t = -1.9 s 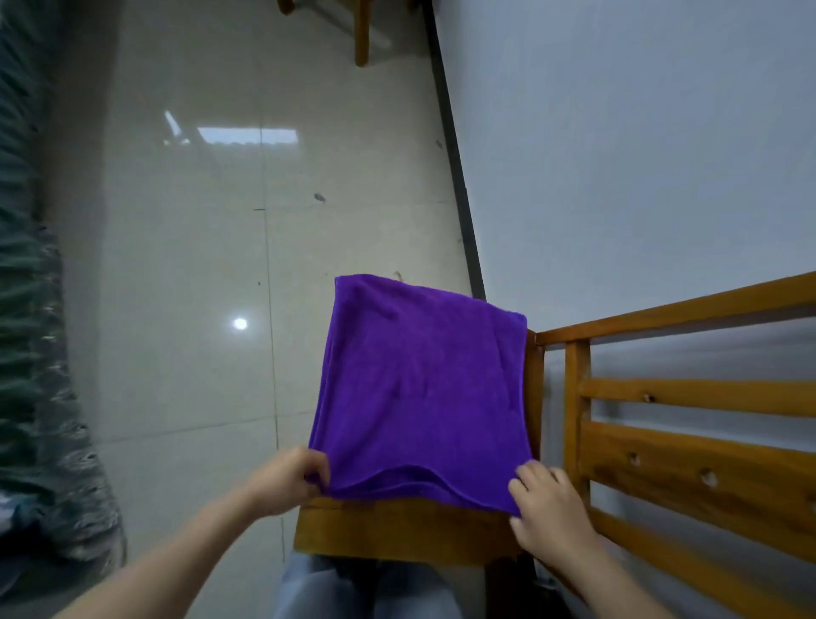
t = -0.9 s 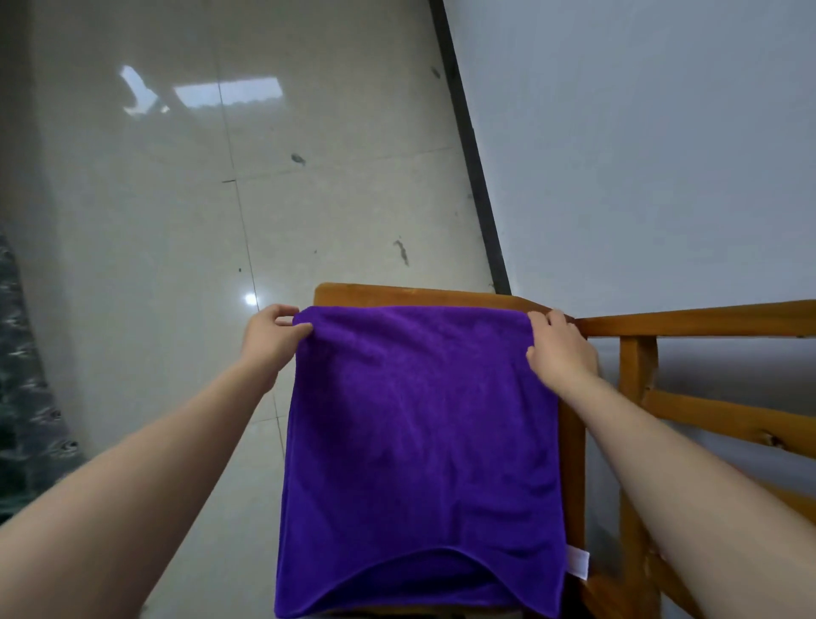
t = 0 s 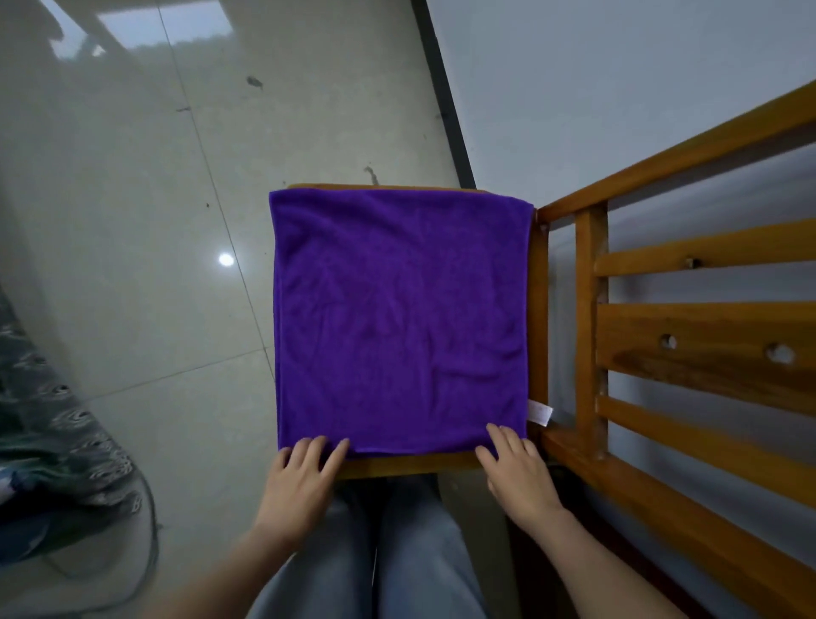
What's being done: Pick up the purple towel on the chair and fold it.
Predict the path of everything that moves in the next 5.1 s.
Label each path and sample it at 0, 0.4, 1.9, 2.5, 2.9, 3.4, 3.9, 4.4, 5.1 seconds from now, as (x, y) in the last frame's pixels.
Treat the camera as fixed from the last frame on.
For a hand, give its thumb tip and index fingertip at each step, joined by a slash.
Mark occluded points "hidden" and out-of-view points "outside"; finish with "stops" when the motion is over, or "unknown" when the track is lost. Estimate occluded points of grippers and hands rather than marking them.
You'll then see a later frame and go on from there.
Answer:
purple towel: (403, 322) (402, 324) (410, 294) (405, 259) (404, 261) (401, 261) (402, 291) (403, 293) (350, 277)
left hand: (329, 495)/(343, 444) (275, 492)/(288, 439) (265, 377)/(272, 356) (272, 220)/(283, 207) (319, 263)/(304, 228) (295, 303)/(263, 278) (279, 337)/(257, 315) (421, 393)/(430, 353) (274, 303)/(292, 305)
right hand: (505, 524)/(490, 475) (496, 464)/(500, 422) (536, 356)/(546, 324) (544, 232)/(554, 199) (485, 264)/(498, 236) (498, 294)/(529, 285) (510, 330)/(521, 334) (515, 328)/(527, 336) (317, 309)/(329, 312)

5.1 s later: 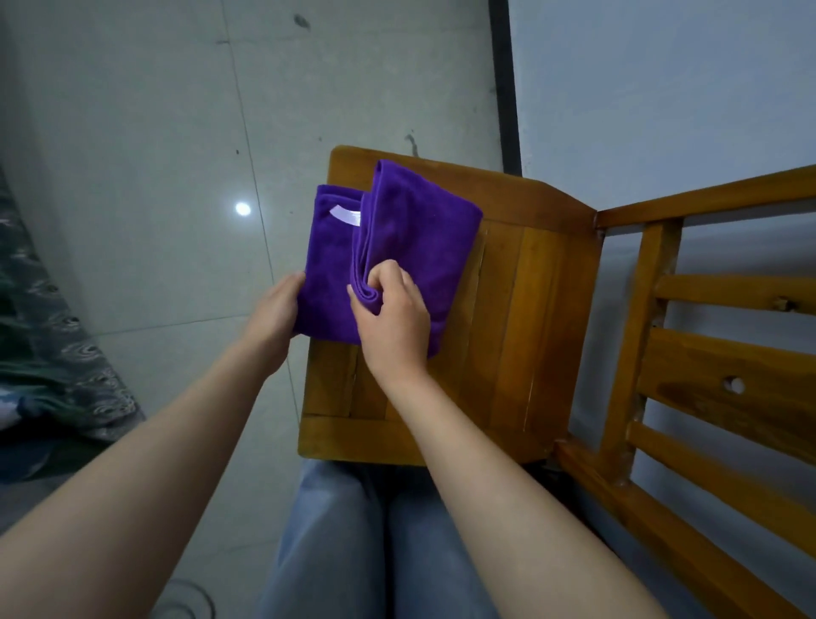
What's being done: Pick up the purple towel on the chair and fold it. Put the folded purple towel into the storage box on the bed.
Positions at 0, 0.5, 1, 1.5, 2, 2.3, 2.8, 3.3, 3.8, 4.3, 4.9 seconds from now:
purple towel: (389, 255) (377, 263) (381, 273) (391, 280) (464, 343) (626, 354) hidden hidden hidden hidden hidden
left hand: (305, 272)/(323, 276) (332, 271)/(294, 234) (374, 315)/(362, 256) (319, 355)/(354, 309) (353, 406)/(412, 351) (370, 447)/(530, 382) unknown
right hand: (353, 287)/(366, 292) (389, 282)/(397, 252) (401, 331)/(415, 277) (423, 381)/(420, 341) (509, 393)/(524, 371) (647, 437)/(719, 408) unknown

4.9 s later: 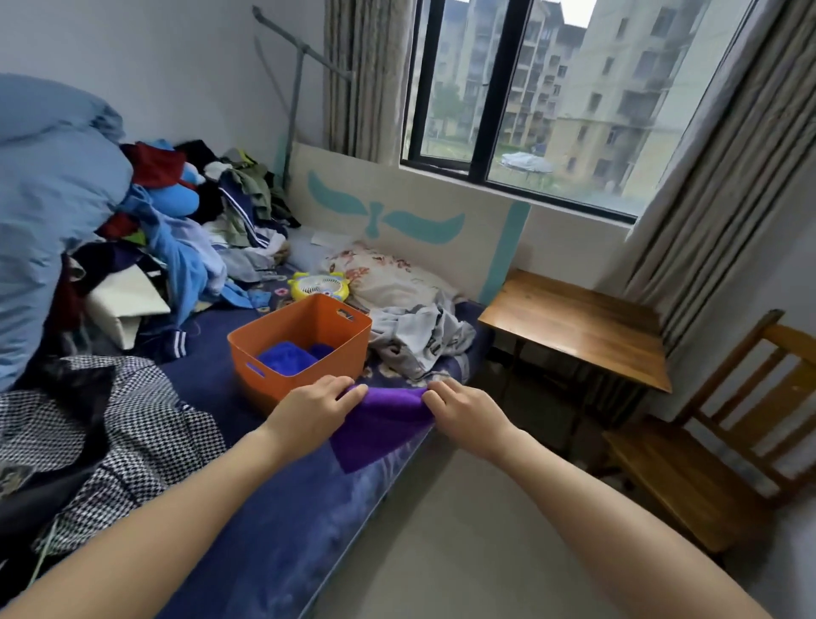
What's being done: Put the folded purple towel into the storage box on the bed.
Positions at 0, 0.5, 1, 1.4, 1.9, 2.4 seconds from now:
purple towel: (381, 422) (426, 372) (416, 324) (359, 291) (322, 300) (310, 315)
left hand: (327, 418)/(357, 384) (392, 361)/(411, 343) (391, 325)/(406, 303) (341, 289)/(347, 279) (303, 300)/(303, 292) (301, 329)/(296, 320)
right hand: (439, 403)/(432, 400) (466, 357)/(460, 356) (446, 327)/(440, 314) (385, 287)/(381, 286) (347, 298)/(342, 291) (330, 305)/(326, 306)

